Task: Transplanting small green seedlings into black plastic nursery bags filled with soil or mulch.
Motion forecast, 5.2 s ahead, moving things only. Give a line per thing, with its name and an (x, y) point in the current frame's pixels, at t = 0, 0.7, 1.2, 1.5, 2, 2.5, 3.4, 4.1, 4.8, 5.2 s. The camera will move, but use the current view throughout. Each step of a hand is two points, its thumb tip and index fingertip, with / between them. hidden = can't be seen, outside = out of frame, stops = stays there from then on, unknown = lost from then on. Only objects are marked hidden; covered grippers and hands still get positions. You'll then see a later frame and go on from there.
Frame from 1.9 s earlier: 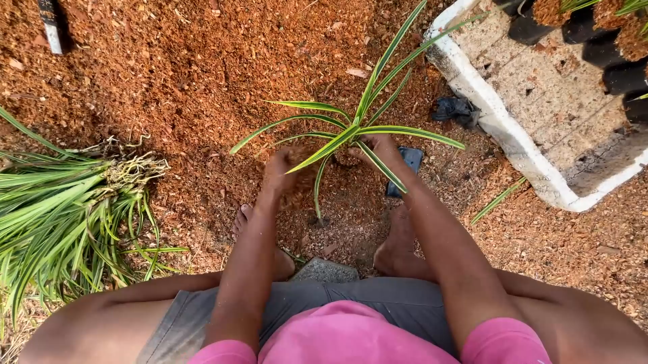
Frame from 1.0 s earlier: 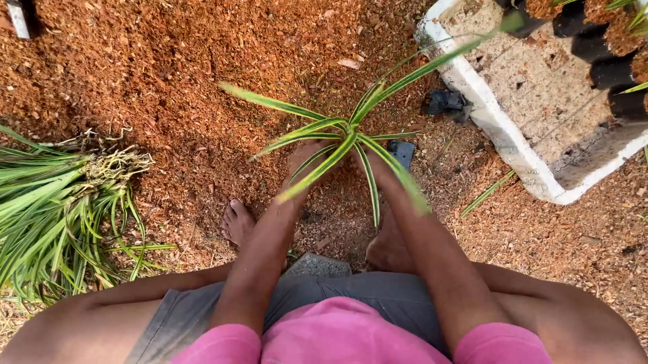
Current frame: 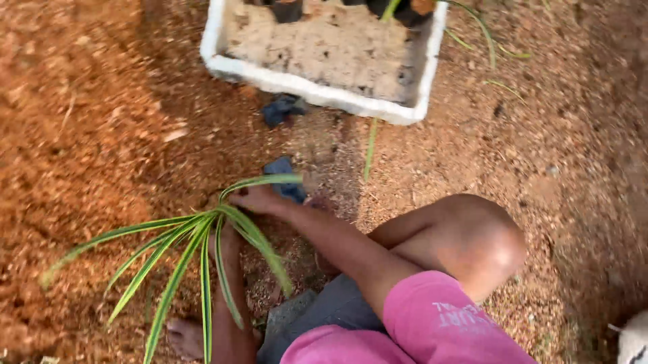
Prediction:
striped seedling in black nursery bag: (221, 214) (236, 211) (226, 214) (222, 216) (218, 207) (223, 201) (205, 195) (215, 203) (214, 198) (288, 35)
left hand: (268, 182)/(260, 185) (246, 197)/(208, 197) (233, 207)/(200, 202) (232, 211)/(201, 209) (238, 245)/(232, 238) (226, 215)/(226, 214) (195, 209)/(189, 201) (139, 245)/(127, 237) (179, 206)/(173, 198) (196, 216)/(200, 215)
right hand: (229, 200)/(237, 198) (241, 193)/(245, 200) (239, 200)/(243, 194) (234, 193)/(236, 192) (227, 220)/(218, 188) (224, 214)/(226, 187) (228, 190)/(234, 188) (225, 214)/(239, 219) (227, 199)/(240, 191) (310, 47)/(311, 54)

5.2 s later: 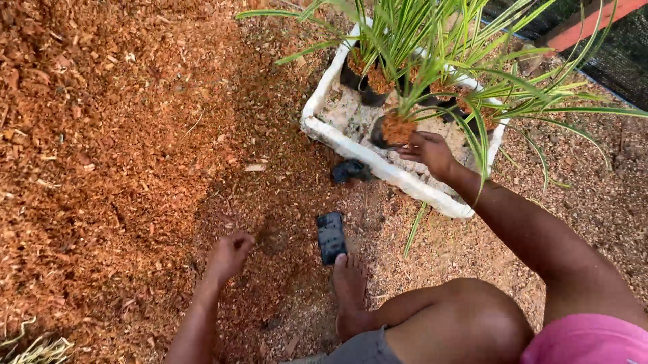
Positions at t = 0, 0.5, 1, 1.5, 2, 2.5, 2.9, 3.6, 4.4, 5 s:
striped seedling in black nursery bag: (397, 126) (412, 97) stops
black plastic nursery bag: (331, 238) (331, 238) (331, 238) (332, 231) (279, 229) (251, 271) (245, 251) (236, 243) (219, 240) (210, 244)
left hand: (250, 246)/(253, 246) (262, 243)/(252, 224) (249, 178)/(230, 162) (253, 230)/(236, 213) (281, 222)/(278, 223) (244, 273)/(242, 267) (252, 252)/(251, 249) (226, 256)/(228, 256) (216, 249)/(197, 240) (228, 263)/(210, 249)
right hand: (408, 138)/(407, 144) (420, 104)/(422, 109) (357, 190)/(361, 192) (336, 212)/(337, 214) (295, 221)/(297, 219) (247, 245)/(261, 246) (243, 260)/(250, 240) (246, 239)/(249, 213) (235, 234)/(222, 229) (227, 226)/(228, 227)

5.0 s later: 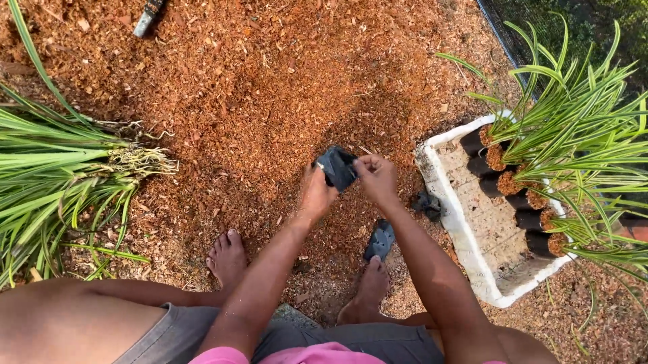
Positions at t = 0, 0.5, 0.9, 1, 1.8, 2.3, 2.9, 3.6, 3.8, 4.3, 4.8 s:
black plastic nursery bag: (337, 167) (330, 174) (325, 176) (333, 168) (328, 187) (325, 192) (328, 190) (328, 181) (324, 186) (328, 185) (333, 200)
left hand: (336, 189)/(334, 170) (326, 168)/(332, 172) (314, 170)/(323, 171) (309, 160)/(328, 168) (321, 195)/(325, 195) (279, 148)/(259, 125) (337, 161)/(315, 158) (320, 159)/(311, 158) (339, 166)/(329, 151) (344, 226)/(343, 228) (324, 195)/(328, 187)
right hand: (358, 164)/(357, 165) (348, 170)/(347, 160) (342, 176)/(344, 170) (353, 169)/(352, 168) (335, 184)/(325, 179) (339, 200)/(328, 195) (332, 198)/(332, 186) (338, 195)/(337, 179) (339, 198)/(337, 181) (339, 192)/(342, 195) (343, 204)/(340, 205)

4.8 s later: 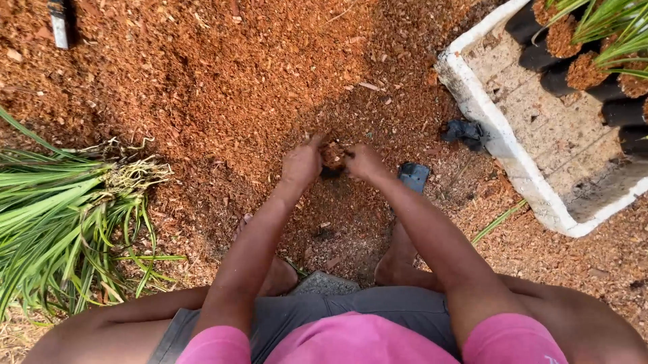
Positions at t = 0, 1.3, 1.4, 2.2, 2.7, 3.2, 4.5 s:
black plastic nursery bag: (333, 160) (344, 161) (341, 160) (339, 163) (336, 162) (330, 163) (326, 171)
left hand: (320, 158)/(324, 145) (348, 181)/(349, 167) (346, 180)/(348, 161) (343, 178)/(350, 164) (325, 150)/(328, 146) (325, 167)/(324, 158) (84, 200)/(91, 197)
right hand: (346, 161)/(345, 161) (352, 157)/(362, 169) (352, 159)/(362, 168) (348, 158)/(356, 170) (350, 166)/(349, 154) (343, 152)/(339, 147) (326, 132)/(328, 128)

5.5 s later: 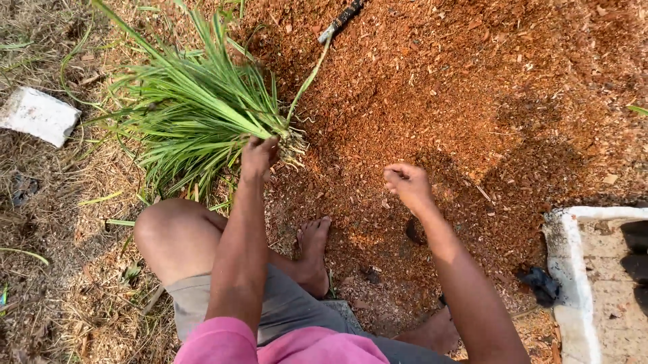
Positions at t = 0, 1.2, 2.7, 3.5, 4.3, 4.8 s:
black plastic nursery bag: (416, 231) (416, 231) (416, 231) (416, 231) (429, 231) (433, 228)
striped seedling with long leaves: (243, 116) (342, 132) (342, 124) (540, 206) (526, 220) (509, 214)
clump of bare-root seedlings: (218, 99) (258, 116) stops
left hand: (276, 138)/(271, 141) (342, 160)/(341, 162) (339, 148)/(329, 128) (458, 201)/(470, 196) (424, 228)/(423, 226) (414, 227)/(425, 226)
right hand: (389, 175)/(388, 170) (346, 179)/(348, 171) (337, 171)/(335, 156) (516, 203)/(508, 223) (496, 222)/(491, 236) (474, 216)/(470, 218)

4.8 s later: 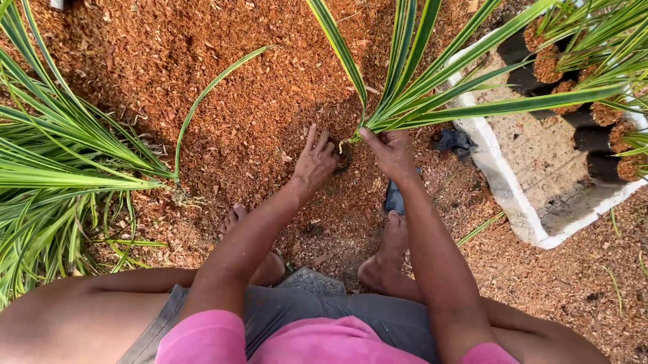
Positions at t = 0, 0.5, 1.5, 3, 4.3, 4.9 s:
black plastic nursery bag: (338, 158) (332, 163) (325, 161) (330, 173) (329, 184) (331, 176)
striped seedling with long leaves: (393, 109) (377, 107) (394, 112) (344, 161) (336, 195) (338, 187)
left hand: (319, 170)/(330, 161) (351, 154)/(359, 139) (328, 183)/(326, 171) (319, 181)/(326, 154) (329, 152)/(340, 146) (310, 143)/(326, 127)
right hand: (364, 130)/(362, 133) (358, 131)/(363, 144) (380, 132)/(377, 134) (349, 173)/(345, 167) (342, 184)/(329, 178) (347, 185)/(329, 169)

